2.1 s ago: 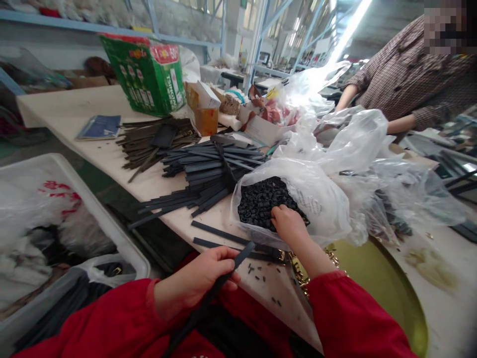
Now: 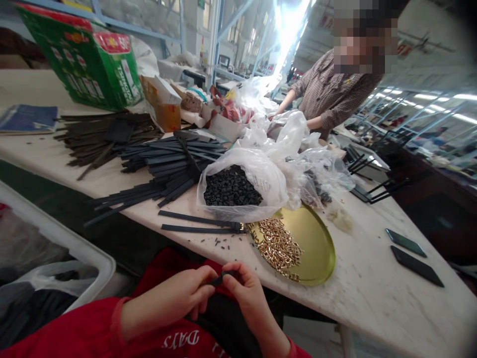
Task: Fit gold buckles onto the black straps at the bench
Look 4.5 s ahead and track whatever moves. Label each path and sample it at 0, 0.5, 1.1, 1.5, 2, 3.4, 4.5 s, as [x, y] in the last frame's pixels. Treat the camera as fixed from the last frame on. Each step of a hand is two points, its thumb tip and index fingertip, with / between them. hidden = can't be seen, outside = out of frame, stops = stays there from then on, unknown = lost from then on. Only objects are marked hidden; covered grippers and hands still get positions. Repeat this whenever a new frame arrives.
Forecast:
black strap: [216, 281] [222, 261] [229, 243] [219, 251] [216, 269] [219, 260] [208, 284]
gold buckle: hidden [258, 234] [242, 236] [236, 249] hidden [226, 255] [218, 277]
left hand: [216, 287]/[219, 289] [221, 263]/[220, 273] [229, 246]/[224, 255] [227, 255]/[226, 259] [214, 273]/[216, 277] [218, 264]/[219, 276] [214, 291]/[213, 296]
right hand: [222, 278]/[224, 271] [255, 237]/[256, 238] [243, 238]/[243, 243] [241, 247]/[239, 253] [220, 269]/[216, 267] [230, 252]/[230, 253] [220, 277]/[221, 271]

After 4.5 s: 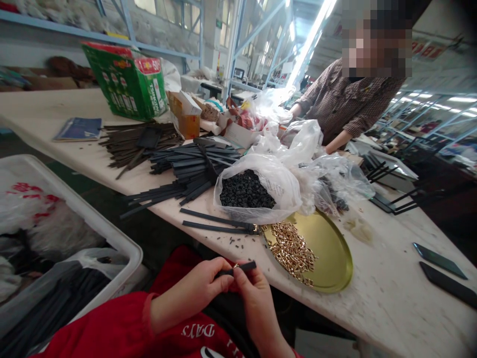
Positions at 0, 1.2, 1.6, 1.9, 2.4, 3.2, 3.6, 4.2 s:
black strap: [227, 272] [235, 261] [225, 261] [233, 247] [238, 222] [239, 218] [228, 220] [229, 245]
gold buckle: [236, 267] [235, 260] [231, 258] hidden hidden hidden hidden [232, 243]
small black keeper loop: hidden hidden hidden hidden hidden hidden [260, 198] [243, 243]
left hand: [233, 278]/[231, 283] [238, 265]/[227, 268] [229, 263]/[225, 266] [234, 249]/[227, 249] [233, 227]/[240, 215] [238, 215]/[239, 220] [234, 217]/[232, 227] [230, 244]/[230, 253]

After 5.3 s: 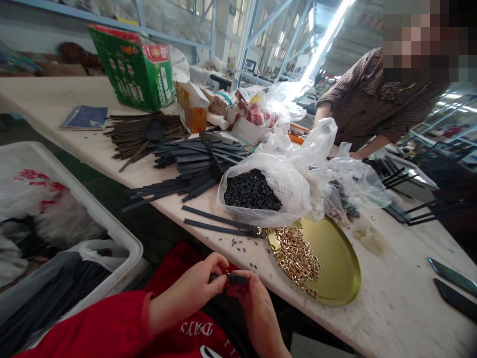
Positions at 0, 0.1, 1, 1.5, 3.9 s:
black strap: [222, 278] [220, 283] [226, 302] [224, 329] [234, 229]
left hand: [225, 280]/[228, 273] [227, 284]/[225, 276] [230, 306]/[231, 300] [225, 329]/[229, 319] [232, 231]/[229, 231]
right hand: [248, 276]/[234, 279] [242, 282]/[233, 284] [235, 293]/[239, 296] [232, 326]/[229, 329] unknown

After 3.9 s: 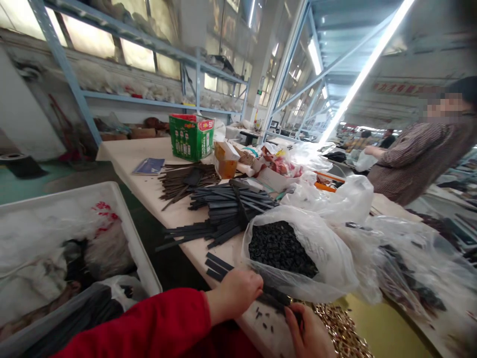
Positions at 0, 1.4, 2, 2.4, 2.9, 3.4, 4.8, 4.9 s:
black strap: [262, 292] [239, 271] stops
black strap: hidden [209, 244] [242, 296] [243, 305] [261, 289] [261, 304] hidden hidden
small black keeper loop: hidden hidden hidden hidden [282, 283] [277, 305] hidden hidden
left hand: [260, 295]/[257, 294] [228, 244]/[209, 242] [259, 289]/[263, 275] [259, 300]/[267, 283] [266, 298]/[263, 304] [260, 309]/[258, 325] unknown

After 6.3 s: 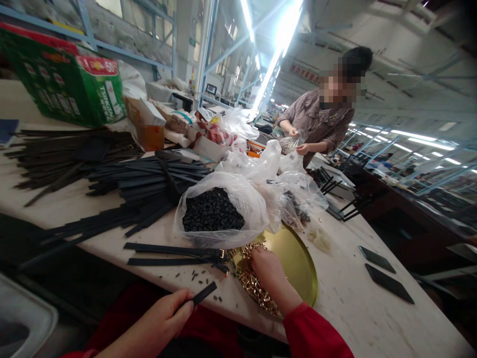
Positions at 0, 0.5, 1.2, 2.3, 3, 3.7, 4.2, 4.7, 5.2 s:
black strap: [197, 298] [193, 315] [187, 316] [192, 308] [191, 278] [172, 276] [183, 288] [181, 307] [186, 319]
gold buckle: hidden hidden [190, 307] [192, 305] [197, 278] [191, 282] [186, 286] [187, 306] [193, 315]
small black keeper loop: hidden hidden hidden hidden hidden [223, 237] [199, 284] [196, 304] [200, 312]
left hand: [196, 304]/[192, 315] [194, 321]/[187, 336] [193, 323]/[196, 321] [195, 310]/[185, 321] [195, 277]/[195, 282] [185, 271]/[185, 278] [184, 288]/[182, 299] [185, 310]/[186, 319] [189, 318]/[189, 329]
right hand: [257, 258]/[252, 262] [206, 308]/[211, 301] [193, 310]/[197, 287] [194, 313]/[196, 316] [228, 226]/[228, 228] [225, 235]/[222, 232] [199, 282]/[196, 271] [200, 299]/[194, 292] [205, 309]/[203, 301]

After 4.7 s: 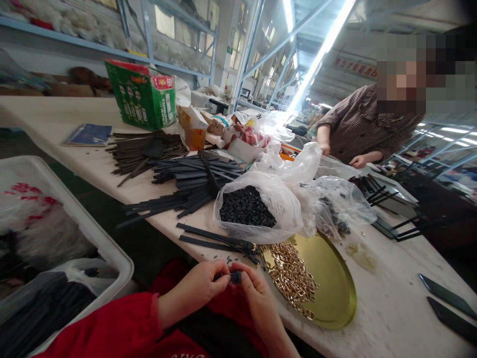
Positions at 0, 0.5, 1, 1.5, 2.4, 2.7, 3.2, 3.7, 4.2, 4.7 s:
black strap: [225, 276] [228, 286] [226, 293] [225, 295] [222, 303] [226, 311] [224, 324] [224, 327] [227, 330] [229, 344]
gold buckle: [230, 276] [234, 285] [228, 292] [229, 295] [234, 299] hidden hidden hidden hidden hidden
small black keeper loop: [236, 277] [240, 284] [233, 291] [233, 296] hidden hidden hidden hidden hidden hidden
left hand: [229, 279]/[229, 287] [232, 286]/[231, 295] [227, 298]/[235, 293] [232, 294]/[225, 290] [232, 305]/[227, 304] [225, 316]/[227, 312] [229, 322]/[226, 323] [227, 329]/[225, 327] [232, 331]/[228, 331] [231, 343]/[226, 342]
right hand: [241, 273]/[234, 268] [244, 282]/[241, 278] [240, 287]/[235, 285] [241, 291]/[230, 290] [231, 301]/[234, 298] [231, 300]/[235, 302] [229, 323]/[232, 322] [230, 312]/[232, 324] [237, 315]/[236, 332] [239, 344]/[240, 342]

